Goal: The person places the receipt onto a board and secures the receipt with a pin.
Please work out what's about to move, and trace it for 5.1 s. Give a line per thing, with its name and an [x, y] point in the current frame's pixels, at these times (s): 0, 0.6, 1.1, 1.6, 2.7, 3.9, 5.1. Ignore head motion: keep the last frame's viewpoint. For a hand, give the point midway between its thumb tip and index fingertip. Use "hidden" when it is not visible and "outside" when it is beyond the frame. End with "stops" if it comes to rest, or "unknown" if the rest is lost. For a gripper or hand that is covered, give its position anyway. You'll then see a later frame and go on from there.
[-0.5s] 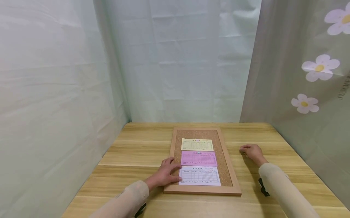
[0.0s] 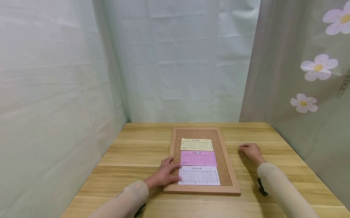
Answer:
small push pin: [239, 150] [238, 148] [235, 147] [228, 145] [205, 159] [197, 168] [197, 168]
right hand: [234, 149] [233, 148] [230, 147] [223, 145] [199, 160] [191, 169] [191, 170]

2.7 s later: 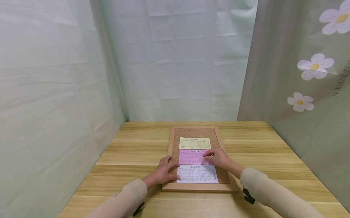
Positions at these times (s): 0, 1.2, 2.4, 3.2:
small push pin: [203, 157] [195, 167] stops
right hand: [198, 159] [189, 168] stops

